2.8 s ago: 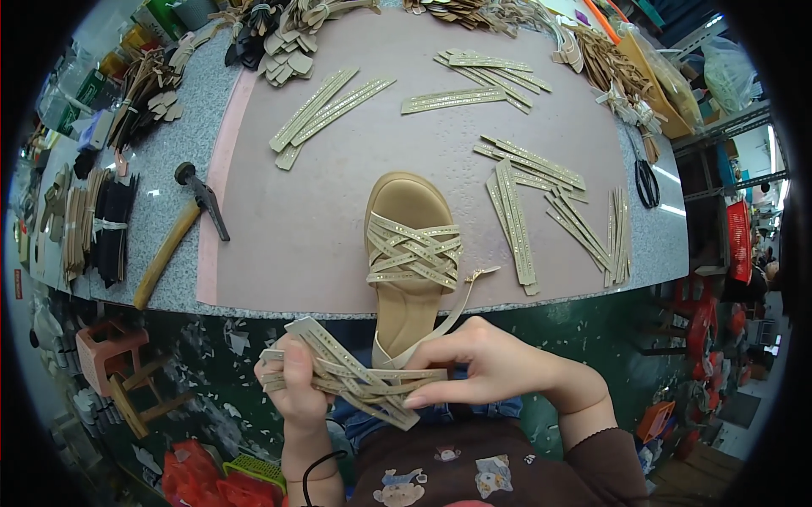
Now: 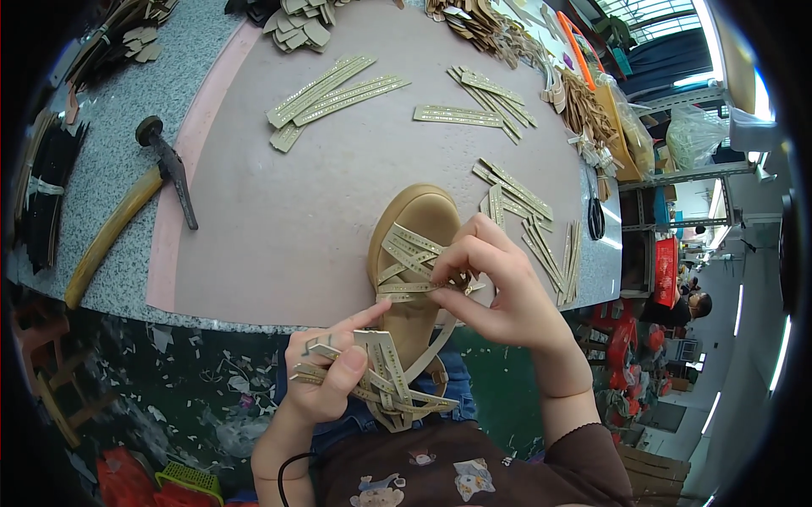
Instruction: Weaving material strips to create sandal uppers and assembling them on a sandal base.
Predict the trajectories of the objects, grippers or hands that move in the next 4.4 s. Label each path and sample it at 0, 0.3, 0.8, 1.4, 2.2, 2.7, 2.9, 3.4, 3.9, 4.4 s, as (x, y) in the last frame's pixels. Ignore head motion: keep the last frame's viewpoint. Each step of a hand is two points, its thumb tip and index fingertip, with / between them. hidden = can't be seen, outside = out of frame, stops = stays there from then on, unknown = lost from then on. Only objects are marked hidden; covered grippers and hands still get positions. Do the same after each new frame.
tan sandal with woven gold straps: (411, 281) (415, 282) (422, 290) stops
woven gold strap upper: (378, 380) (366, 373) (371, 372) (358, 382) (412, 390) (409, 387) (410, 389) (412, 379) (404, 378) (387, 370)
left hand: (357, 346)/(346, 382) (313, 326)/(320, 364) (357, 361)/(361, 402) (348, 436)/(380, 452) (438, 449)/(444, 452) (429, 444)/(437, 450) (429, 449)/(438, 453) (430, 448)/(446, 437) (466, 430)/(476, 418) (434, 440)/(440, 426)
right hand: (445, 293)/(438, 279) (478, 270)/(476, 248) (496, 331)/(499, 324) (499, 443)/(501, 433) (468, 467)/(461, 460) (463, 460)/(455, 455) (465, 464)/(457, 456) (471, 449)/(461, 445) (501, 434)/(494, 434) (499, 433)/(489, 425)

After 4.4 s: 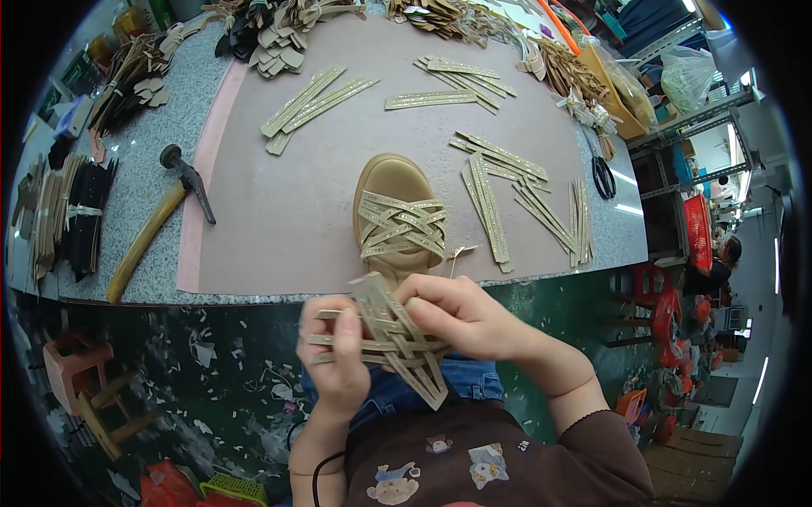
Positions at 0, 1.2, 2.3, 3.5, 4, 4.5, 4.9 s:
tan sandal with woven gold straps: (398, 243) (572, 173) (604, 150) stops
woven gold strap upper: (396, 340) (281, 224) (278, 217) stops
slotted gold strap piece: (302, 100) (302, 100) (302, 100) (302, 100) (294, 106) (298, 91) (325, 276)
three-pronged gold strap piece: hidden hidden hidden (536, 196) (528, 184) (524, 201) (514, 217)
stack of pronged gold strap pieces: (546, 214) (546, 214) (546, 214) (484, 220) (482, 213) (484, 221) (478, 233)
left hand: (336, 313)/(346, 306) (469, 261)/(489, 225) (577, 275)/(592, 256) (360, 66)/(348, 47) (312, 36)/(311, 27) (318, 61)/(305, 58) (388, 186)/(375, 158)
right hand: (406, 322)/(398, 314) (672, 221)/(654, 205) (636, 217)/(640, 203) (553, 230)/(551, 197) (550, 216)/(548, 185) (555, 237)/(557, 213) (542, 244)/(549, 225)

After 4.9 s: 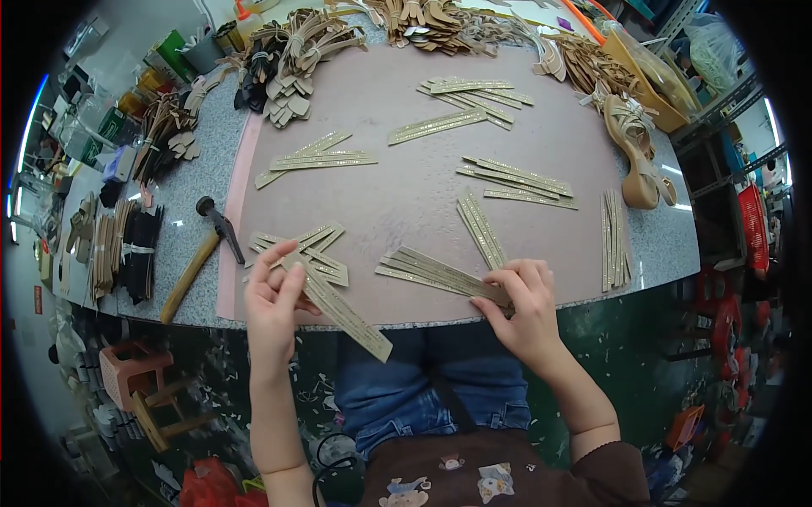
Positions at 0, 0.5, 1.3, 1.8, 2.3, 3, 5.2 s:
slotted gold strap piece: (337, 308) (389, 335) (389, 316) (414, 329) stops
three-pronged gold strap piece: (447, 273) (381, 352) (398, 340) (412, 339) (410, 337) (415, 334) hidden
left hand: (295, 269)/(291, 243) (340, 309)/(344, 297) (373, 343)/(380, 327) (387, 349)/(389, 330) (387, 346)/(388, 329) (384, 344)/(381, 325) (370, 354)/(370, 326)
right hand: (482, 299)/(488, 279) (417, 357)/(414, 353) (406, 359)/(409, 360) (407, 349)/(408, 349) (404, 349)/(403, 345) (401, 345)/(399, 338) unknown

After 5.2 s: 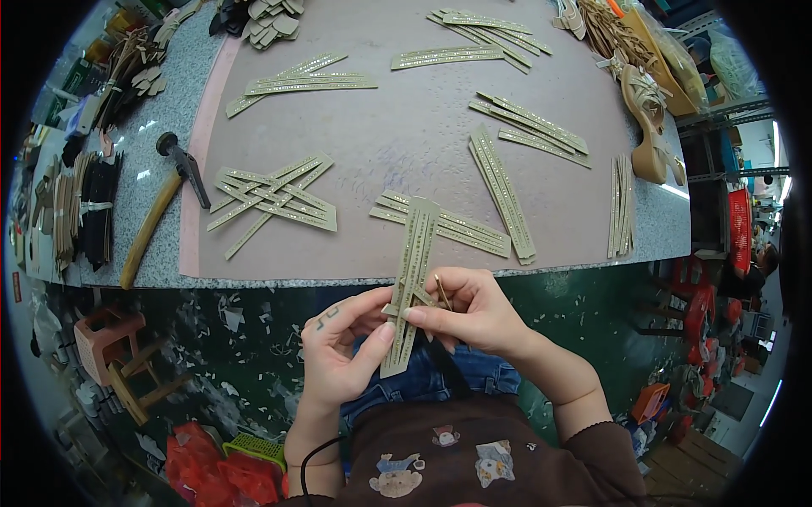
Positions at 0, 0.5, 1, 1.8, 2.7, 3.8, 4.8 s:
woven gold strap upper: (273, 195) (273, 195) (244, 203) (202, 220) (202, 220) (229, 229) (281, 219)
slotted gold strap piece: (410, 285) (322, 296) (292, 277) (313, 269) (320, 277) (324, 276) (348, 256)
three-pronged gold strap piece: hidden (341, 316) (313, 291) (321, 301) (332, 297) (345, 297) (385, 294)
left hand: (388, 334)/(389, 293) (295, 343)/(290, 296) (250, 275)/(235, 226) (296, 316)/(295, 296) (308, 329)/(304, 304) (224, 255)/(233, 218) (344, 315)/(337, 272)

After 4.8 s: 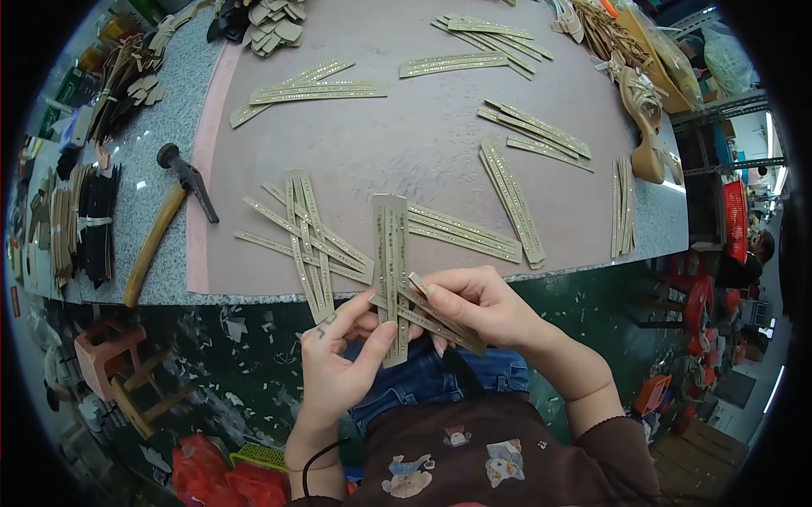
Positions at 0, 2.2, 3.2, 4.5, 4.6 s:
slotted gold strap piece: (391, 279) (428, 305) (411, 303) (419, 302) (417, 305)
three-pronged gold strap piece: (435, 316) (472, 325) (460, 320) (454, 322) (450, 323)
left hand: (390, 336)/(380, 295) (426, 344)/(422, 317) (403, 340)/(401, 312) (412, 332)/(408, 312) (410, 334)/(408, 314)
right hand: (421, 319)/(404, 304) (456, 351)/(457, 347) (462, 341)/(461, 340) (438, 329)/(441, 331) (435, 332)/(438, 334)

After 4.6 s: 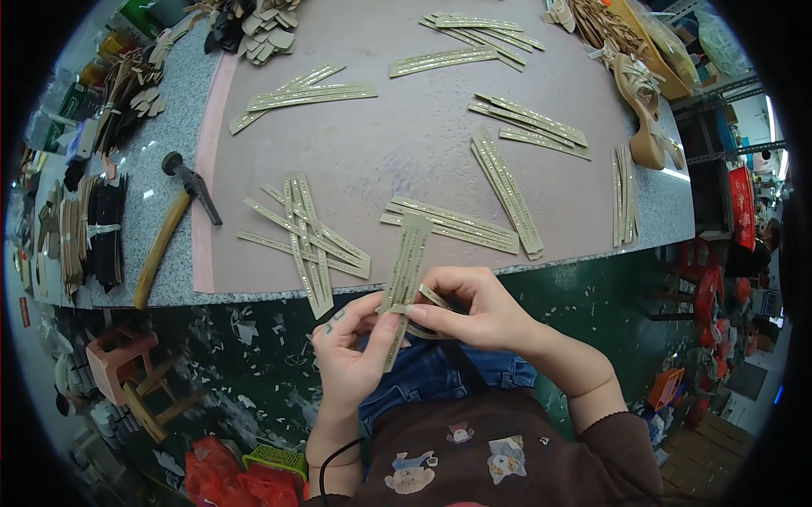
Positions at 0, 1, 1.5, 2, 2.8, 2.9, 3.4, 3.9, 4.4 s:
slotted gold strap piece: (402, 290) (408, 298) (414, 303) (398, 301) (408, 302) (409, 302) (387, 282) (417, 294) (387, 292)
three-pronged gold strap piece: (433, 307) (433, 315) (438, 320) (436, 319) (436, 307) (435, 307) (422, 304) (421, 306) (407, 309)
left hand: (395, 318)/(394, 299) (391, 326)/(393, 296) (396, 329)/(401, 301) (380, 317)/(391, 289) (405, 326)/(390, 274) (410, 328)/(387, 269) (395, 324)/(343, 256) (401, 324)/(363, 257) (408, 315)/(404, 289)
right hand: (418, 315)/(422, 317) (410, 319)/(403, 313) (420, 317)/(417, 305) (431, 317)/(428, 314) (433, 325)/(432, 323) (432, 324)/(433, 322) (436, 332)/(441, 333) (434, 330)/(443, 337) (435, 320)/(439, 320)

